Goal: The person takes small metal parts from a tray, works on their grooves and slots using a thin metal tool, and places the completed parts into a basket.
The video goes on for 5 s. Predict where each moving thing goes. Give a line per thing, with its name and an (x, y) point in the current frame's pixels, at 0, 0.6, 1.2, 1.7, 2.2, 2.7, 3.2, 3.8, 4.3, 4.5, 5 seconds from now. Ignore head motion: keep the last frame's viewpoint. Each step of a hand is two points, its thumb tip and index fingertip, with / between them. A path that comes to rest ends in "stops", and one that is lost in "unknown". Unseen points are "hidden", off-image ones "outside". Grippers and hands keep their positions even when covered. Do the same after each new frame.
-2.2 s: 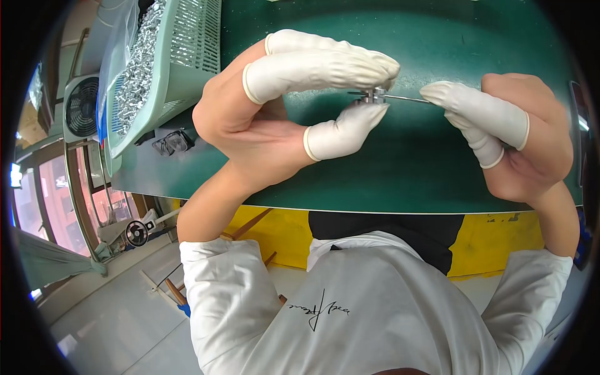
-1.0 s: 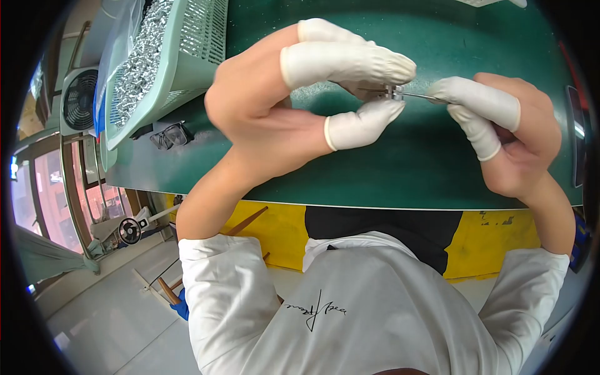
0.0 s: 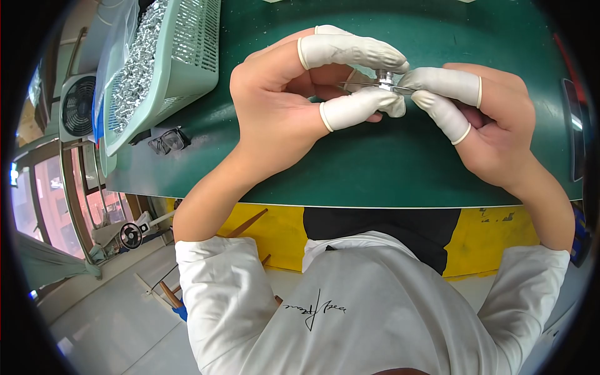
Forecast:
thin metal tool with loop handle: (408, 89) (442, 112) (458, 168) (450, 237) (479, 129) outside outside outside outside outside (401, 24)
small grooved silver metal part: (385, 80) (379, 70) (413, 113) (427, 165) (387, 63) outside outside outside outside outside (325, 16)
left hand: (378, 100)/(387, 56) (364, 89)/(366, 10) (389, 125)/(406, 45) (407, 179)/(442, 96) (369, 76)/(377, 2) (325, 5)/outside outside outside outside outside (331, 31)/outside
right hand: (427, 97)/(412, 81) (430, 75)/(400, 64) (405, 128)/(399, 103) (400, 142)/(410, 123) (404, 90)/(395, 85) (422, 41)/outside (352, 13)/outside (340, 12)/(348, 0) (316, 42)/(340, 28) (315, 38)/(330, 18) (426, 53)/(393, 20)

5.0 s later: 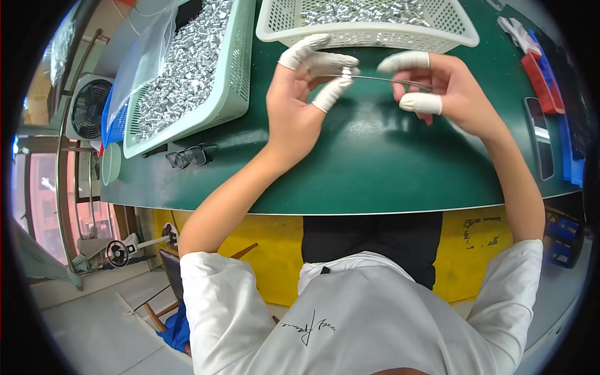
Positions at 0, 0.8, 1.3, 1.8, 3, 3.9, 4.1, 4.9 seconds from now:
thin metal tool with loop handle: (392, 81) (395, 118) (387, 127) (416, 76) (408, 113) (415, 113) (412, 115) (409, 120)
small grooved silver metal part: (347, 73) (371, 114) (374, 123) hidden hidden hidden hidden hidden
small grooved silver metal part: hidden hidden hidden hidden (362, 96) (363, 108) (363, 112) (364, 116)
left hand: (349, 83)/(327, 36) (366, 122)/(355, 58) (369, 118)/(375, 91) (357, 113)/(368, 101) (347, 105)/(350, 67) (347, 148)/(368, 91) (346, 150)/(366, 95) (343, 150)/(370, 100)
right hand: (406, 98)/(387, 77) (408, 120)/(400, 114) (403, 121)/(394, 116) (423, 79)/(416, 74) (432, 116)/(413, 101) (444, 121)/(424, 100) (441, 124)/(421, 102) (436, 128)/(413, 107)

